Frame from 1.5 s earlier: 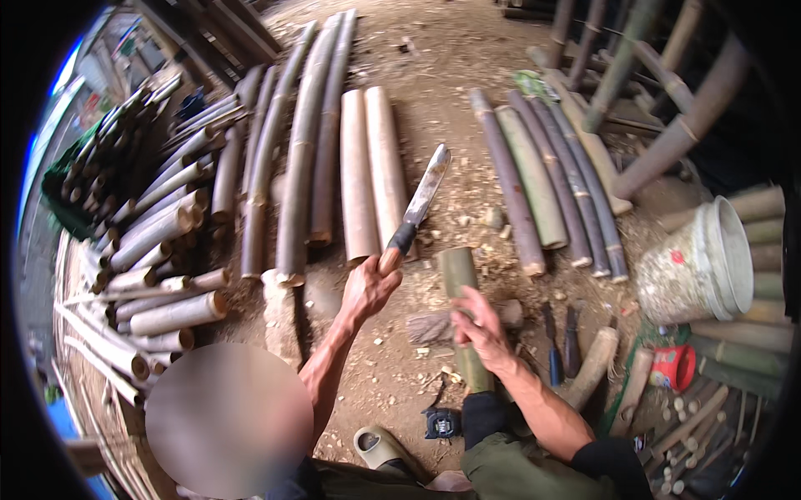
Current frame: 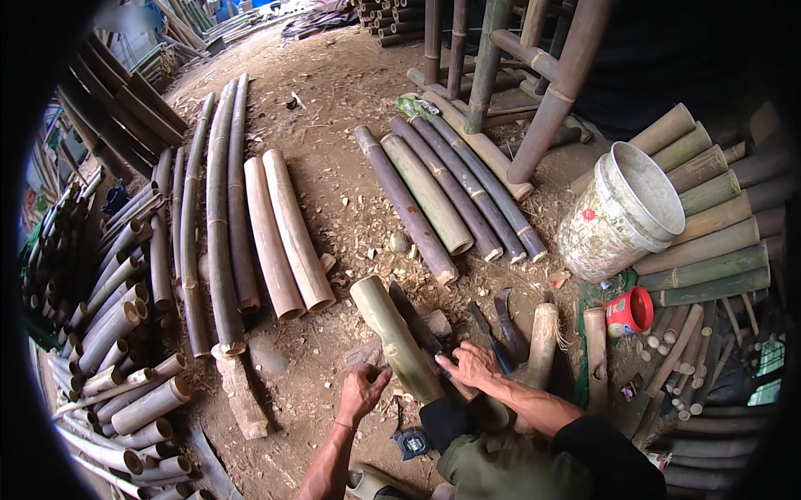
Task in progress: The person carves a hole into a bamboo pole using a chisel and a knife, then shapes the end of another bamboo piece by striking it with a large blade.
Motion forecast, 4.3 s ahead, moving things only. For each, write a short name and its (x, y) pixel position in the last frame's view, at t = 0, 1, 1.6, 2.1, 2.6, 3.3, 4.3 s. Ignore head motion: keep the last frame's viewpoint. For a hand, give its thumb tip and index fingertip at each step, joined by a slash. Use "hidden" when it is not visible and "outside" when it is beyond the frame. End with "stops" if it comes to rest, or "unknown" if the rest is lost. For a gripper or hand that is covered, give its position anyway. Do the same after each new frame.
machete with wooden handle: (423, 335) hidden (424, 354) stops
thick dark purple bamboo pole: (405, 204) (351, 264) (277, 348) (271, 344) (280, 337) (301, 347) (309, 383)
left hand: (391, 372)/(380, 375) (328, 332)/(360, 324) (276, 346)/(295, 335) (283, 340)/(284, 330) (299, 353)/(302, 340) (330, 353)/(326, 353) (300, 367)/(317, 366)
right hand: (443, 357)/(459, 350) (447, 371)/(404, 385) (408, 458)/(386, 420) (398, 464)/(391, 412) (413, 467)/(394, 445) (401, 456)/(400, 406) (412, 470)/(395, 450)

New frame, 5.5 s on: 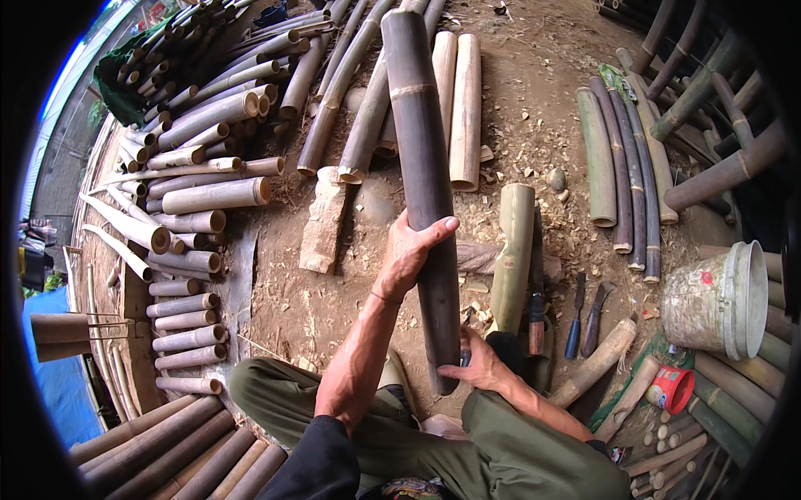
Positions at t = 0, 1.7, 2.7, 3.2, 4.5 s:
machete with wooden handle: (537, 282) (613, 269) (585, 280) (616, 304) (607, 333)
thick dark purple bamboo pole: (428, 200) (509, 237) (469, 252) (494, 248) (440, 141)
left hand: (451, 221)/(443, 217) (423, 409)/(359, 254) (452, 389)/(404, 282) (458, 397)/(398, 282) (515, 295)/(510, 296)
right hand: (443, 367)/(456, 328) (591, 322)/(594, 310) (600, 308)/(601, 304) (622, 315)/(632, 309) (596, 374)/(614, 352)

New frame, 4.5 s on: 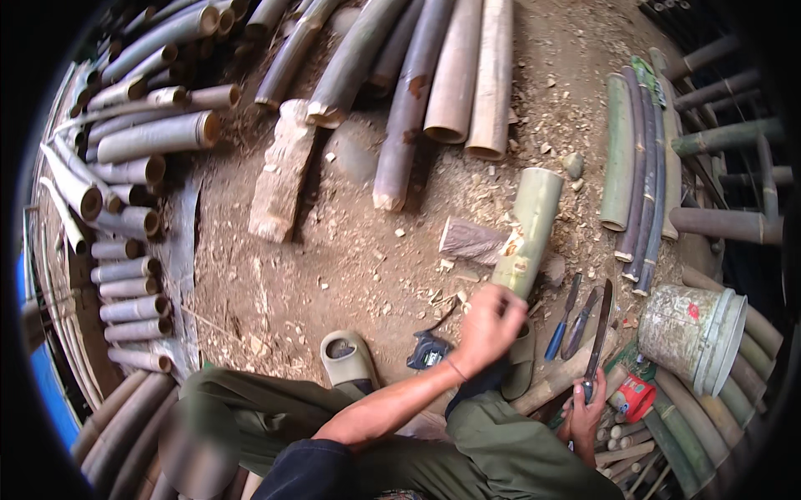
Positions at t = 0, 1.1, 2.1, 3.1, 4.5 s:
machete with wooden handle: (597, 350) (566, 119) (459, 243) (448, 249) (443, 246)
frayed wooden club mallet: (557, 379) (581, 354) (633, 387) (671, 321) (715, 281)
short green bamboo piece with notches: (522, 250) (499, 251) stops
left hand: (518, 303)/(511, 301) (565, 199)/(522, 190) (450, 263)/(394, 237) (441, 257)/(395, 237) (435, 253)/(383, 237)
right hand: (578, 387)/(598, 367) (537, 372)/(578, 375) (610, 407)/(617, 380) (628, 393)/(654, 329) (686, 297)/(723, 267)

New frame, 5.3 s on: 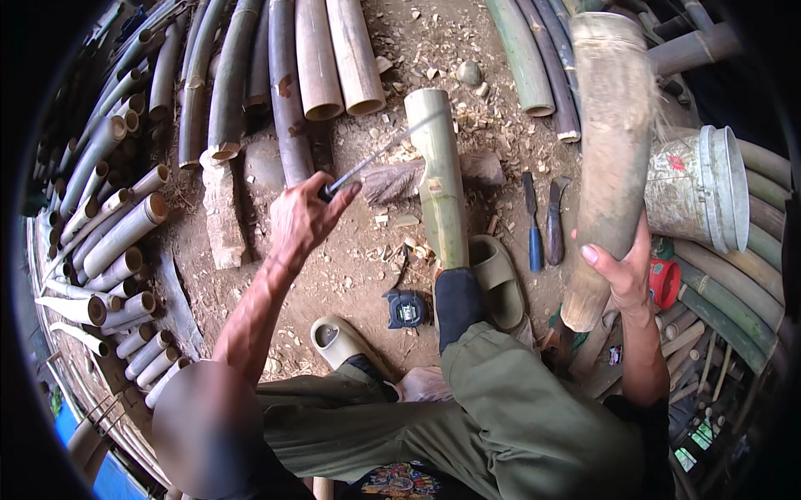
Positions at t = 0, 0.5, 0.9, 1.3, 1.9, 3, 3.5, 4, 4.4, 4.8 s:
machete with wooden handle: (363, 165) (375, 258) (376, 259) (376, 253) (377, 246) (376, 237) (383, 228) (376, 225) (381, 237) (384, 181)
frayed wooden club mallet: (613, 169) (596, 168) (584, 174) (472, 325) (471, 305) (465, 333) (500, 336) (508, 252) (518, 311) (619, 197)
left hand: (360, 188)/(333, 195) (348, 275)/(337, 264) (347, 277)/(337, 267) (347, 264)/(336, 258) (349, 255)/(338, 252) (345, 243)/(335, 237) (353, 241)/(345, 232) (350, 235)/(340, 228) (367, 254)/(342, 238) (359, 189)/(325, 191)
right hand: (592, 250)/(608, 187) (582, 251)/(608, 181) (574, 255)/(597, 179) (514, 299)/(499, 269) (526, 301)/(490, 263) (521, 331)/(496, 288) (525, 293)/(515, 272) (553, 270)/(544, 222) (545, 351)/(558, 301) (610, 289)/(610, 229)

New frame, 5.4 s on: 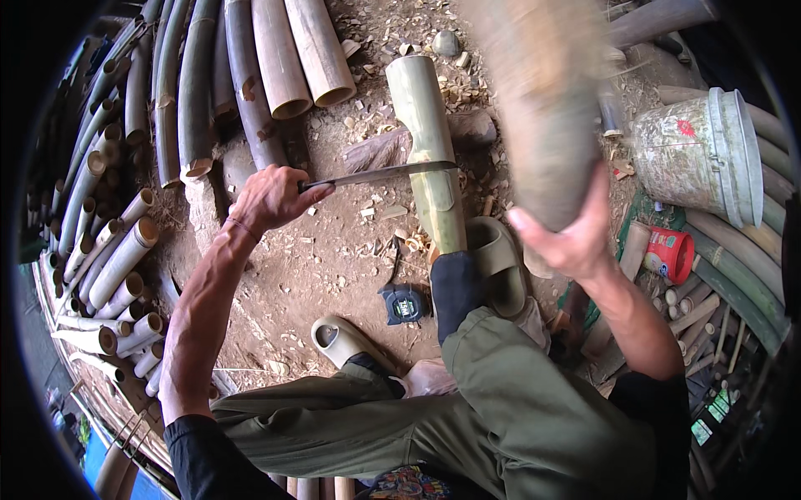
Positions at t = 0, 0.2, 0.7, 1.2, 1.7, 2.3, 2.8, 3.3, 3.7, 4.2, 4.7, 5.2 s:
machete with wooden handle: (359, 177) (356, 176) (355, 181) (355, 185) (349, 192) (354, 222) (358, 234) (360, 225) (361, 219) (350, 186) (356, 225) (308, 204)
frayed wooden club mallet: (551, 119) (533, 97) (618, 54) (617, 55) (614, 89) (573, 142) (477, 181) (476, 323) (481, 270) (487, 263) (538, 187) (557, 291)
left hand: (333, 189)/(296, 196) (331, 189)/(299, 200) (335, 191)/(296, 205) (336, 193)/(295, 210) (341, 202)/(301, 209) (328, 233)/(310, 219) (331, 254)/(319, 244) (333, 238)/(320, 233) (335, 233)/(321, 228) (334, 201)/(306, 210) (339, 231)/(314, 231) (323, 232)/(301, 225)
right hand: (523, 219)/(566, 130) (522, 160)/(555, 66) (579, 90)/(629, 14) (567, 84)/(612, 31) (580, 152)/(628, 92) (555, 224)/(588, 156) (523, 250)/(530, 159) (505, 270)/(475, 280) (520, 239)/(486, 222) (539, 295)/(529, 226) (532, 260)/(568, 196) (516, 292)/(534, 264)

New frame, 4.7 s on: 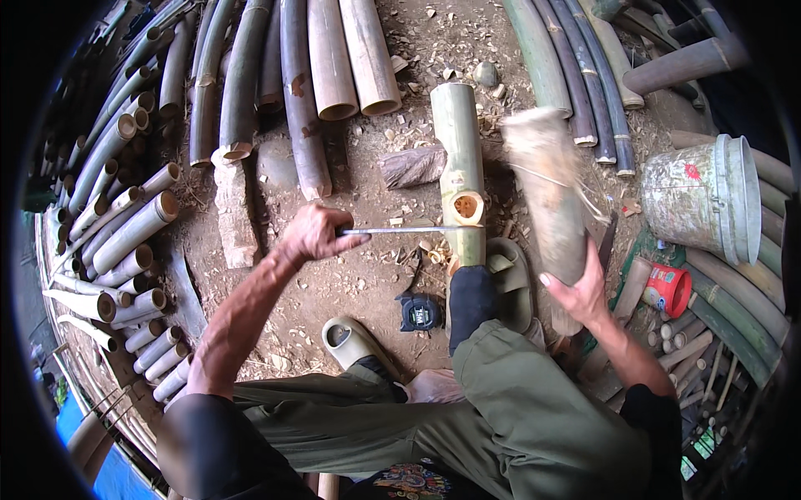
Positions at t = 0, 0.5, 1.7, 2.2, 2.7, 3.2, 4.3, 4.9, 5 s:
machete with wooden handle: (386, 230) (336, 206) stops
frayed wooden club mallet: (556, 212) (562, 310) stops
small curved carving knife: (565, 223) (565, 223) (565, 223) (567, 221) (547, 225) (495, 250) (476, 217) (486, 233) (485, 225)
left hand: (368, 234)/(340, 232) (345, 235)/(324, 226) (399, 243)/(385, 239) (376, 221)/(360, 222) (525, 288)/(544, 285) (492, 235)/(513, 240) (478, 215)/(495, 230) (490, 257)/(498, 254) (511, 307)/(500, 272)
right hand: (545, 278)/(580, 223) (523, 311)/(543, 285) (600, 277)/(620, 255) (549, 221)/(572, 214) (569, 249)/(562, 218) (518, 264)/(516, 245) (499, 231)/(499, 223) (489, 236)/(501, 235) (487, 232)/(491, 248)

